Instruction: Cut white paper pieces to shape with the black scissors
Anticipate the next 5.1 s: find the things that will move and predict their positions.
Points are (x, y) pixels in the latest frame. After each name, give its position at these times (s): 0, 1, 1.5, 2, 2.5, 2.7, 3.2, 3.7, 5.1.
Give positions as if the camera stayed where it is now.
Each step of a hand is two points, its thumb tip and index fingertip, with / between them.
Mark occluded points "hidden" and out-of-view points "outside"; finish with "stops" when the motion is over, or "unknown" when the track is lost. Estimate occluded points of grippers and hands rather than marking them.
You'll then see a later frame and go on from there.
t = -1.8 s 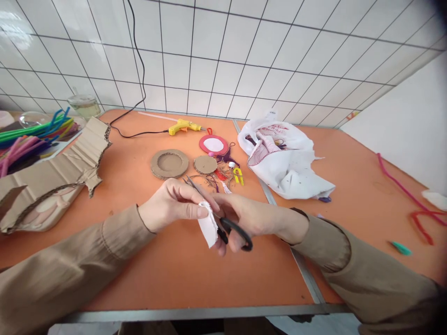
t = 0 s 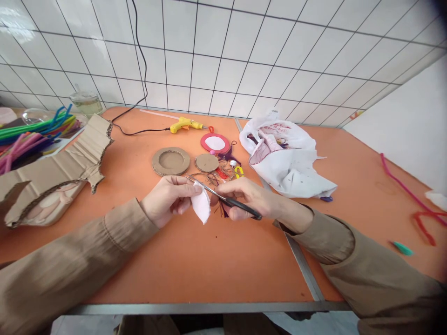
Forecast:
right hand: (225, 220)/(216, 209) (222, 223)/(216, 214) (225, 229)/(215, 214) (219, 226)/(224, 215) (221, 227)/(215, 216) (220, 229)/(220, 216) (215, 216)/(217, 210) (223, 216)/(215, 212) (222, 215)/(213, 210)

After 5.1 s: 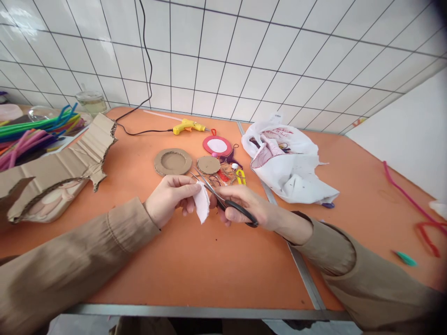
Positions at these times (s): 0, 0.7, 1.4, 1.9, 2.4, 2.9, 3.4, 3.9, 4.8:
left hand: (208, 188)/(201, 200) (204, 189)/(200, 202) (204, 192)/(203, 206) (205, 193)/(207, 207) (205, 193)/(206, 206) (205, 194)/(205, 209) (209, 196)/(210, 210) stops
right hand: (224, 217)/(214, 212) (211, 225)/(221, 217) (215, 223)/(220, 218) (220, 228)/(218, 216) (220, 222)/(216, 215) (210, 226)/(220, 216) (219, 226)/(217, 218) (226, 221)/(208, 218) (221, 224)/(216, 217)

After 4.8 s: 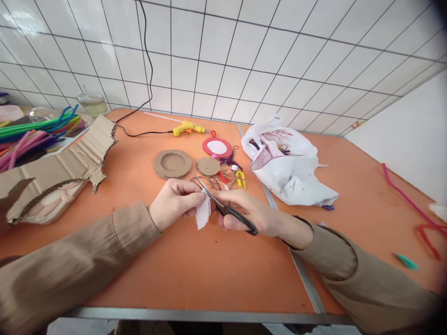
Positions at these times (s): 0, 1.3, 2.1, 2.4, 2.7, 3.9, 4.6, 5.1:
black-handled scissors: (221, 207) (225, 177) (225, 185) (229, 179) stops
small white paper piece: (203, 211) (200, 202) (208, 189) (210, 194) stops
left hand: (208, 196)/(208, 211) (203, 187)/(198, 205) (204, 179)/(202, 193) (213, 189)/(213, 184) (218, 202)/(216, 201) (218, 198)/(215, 200) (218, 198)/(218, 200) (219, 192)/(216, 197)
right hand: (221, 226)/(216, 219) (232, 186)/(225, 171) (211, 200)/(209, 176) (218, 197)/(216, 180) (215, 200)/(215, 180) (216, 200)/(215, 183) (211, 204)/(213, 184) (212, 201)/(214, 181)

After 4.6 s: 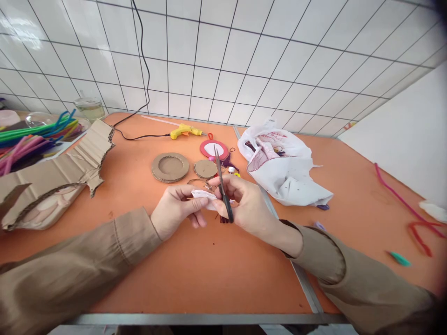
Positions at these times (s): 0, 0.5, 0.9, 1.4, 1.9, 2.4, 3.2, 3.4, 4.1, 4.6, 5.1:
black-handled scissors: (222, 185) (224, 184) (224, 189) (220, 205) (220, 205) (219, 205) (209, 226) (204, 228) (198, 230) (198, 224) (198, 225)
small white paper piece: (205, 197) (207, 197) (206, 203) (202, 201) (200, 201) (201, 202) (183, 147) (198, 139) (221, 153) (233, 169) (233, 170)
left hand: (214, 200)/(215, 202) (215, 194)/(212, 199) (213, 192)/(207, 204) (210, 190)/(203, 203) (205, 191)/(203, 204) (205, 191)/(202, 205) (181, 142)/(183, 151) (194, 135)/(197, 145) (219, 143)/(222, 157) (238, 169)/(232, 171) (236, 170)/(234, 169)
right hand: (208, 207)/(210, 186) (209, 203)/(211, 184) (209, 213)/(209, 193) (212, 227)/(214, 220) (213, 226)/(222, 222) (212, 228)/(220, 221) (223, 237)/(220, 238) (208, 241)/(217, 237) (200, 250)/(202, 234) (201, 232)/(195, 218) (202, 236)/(193, 226)

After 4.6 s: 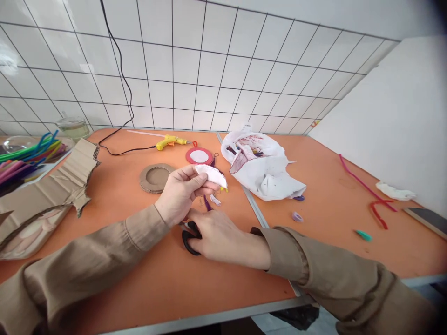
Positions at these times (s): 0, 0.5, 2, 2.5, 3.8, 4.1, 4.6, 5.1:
black-handled scissors: (188, 230) (187, 231) (188, 236) (188, 241) (186, 236) stops
left hand: (216, 175)/(211, 177) (214, 176)/(213, 175) (213, 176)/(212, 184) (203, 171)/(214, 165) (215, 173)/(205, 178) (211, 169)/(202, 177) (216, 175)/(207, 180) (208, 166)/(200, 175)
right hand: (191, 238)/(185, 226) (193, 241)/(184, 233) (196, 246)/(194, 245) (199, 254)/(200, 257) (207, 185)/(216, 187) (207, 181)/(215, 185) (206, 176)/(216, 182) (230, 154)/(229, 166)

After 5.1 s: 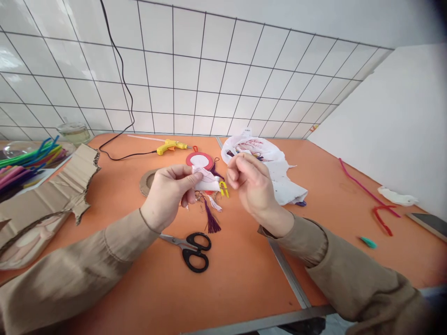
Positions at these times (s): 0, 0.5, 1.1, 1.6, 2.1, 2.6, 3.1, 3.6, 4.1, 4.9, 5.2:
black-handled scissors: (187, 246) (185, 246) (197, 255) (228, 174) (220, 181) (219, 182) (221, 187) (197, 246) (185, 257) (184, 259) (185, 234)
small white paper piece: (207, 180) (200, 168) (197, 170) (198, 175) (201, 184) (202, 189) (201, 190) (163, 136) (180, 147) (187, 157) (189, 158)
left hand: (209, 173)/(201, 182) (202, 165)/(198, 169) (199, 163)/(198, 172) (203, 166)/(200, 177) (206, 171)/(204, 177) (207, 176)/(207, 181) (207, 176)/(203, 184) (160, 126)/(163, 134) (187, 140)/(183, 148) (189, 153)/(187, 158) (189, 151)/(186, 162)
right hand: (231, 160)/(231, 173) (192, 261)/(193, 256) (217, 253)/(195, 255) (242, 208)/(220, 177) (215, 204)/(214, 180) (214, 203)/(228, 192) (213, 208)/(228, 196) (203, 269)/(205, 243) (191, 280)/(197, 258) (188, 278)/(192, 259) (189, 267)/(197, 245)

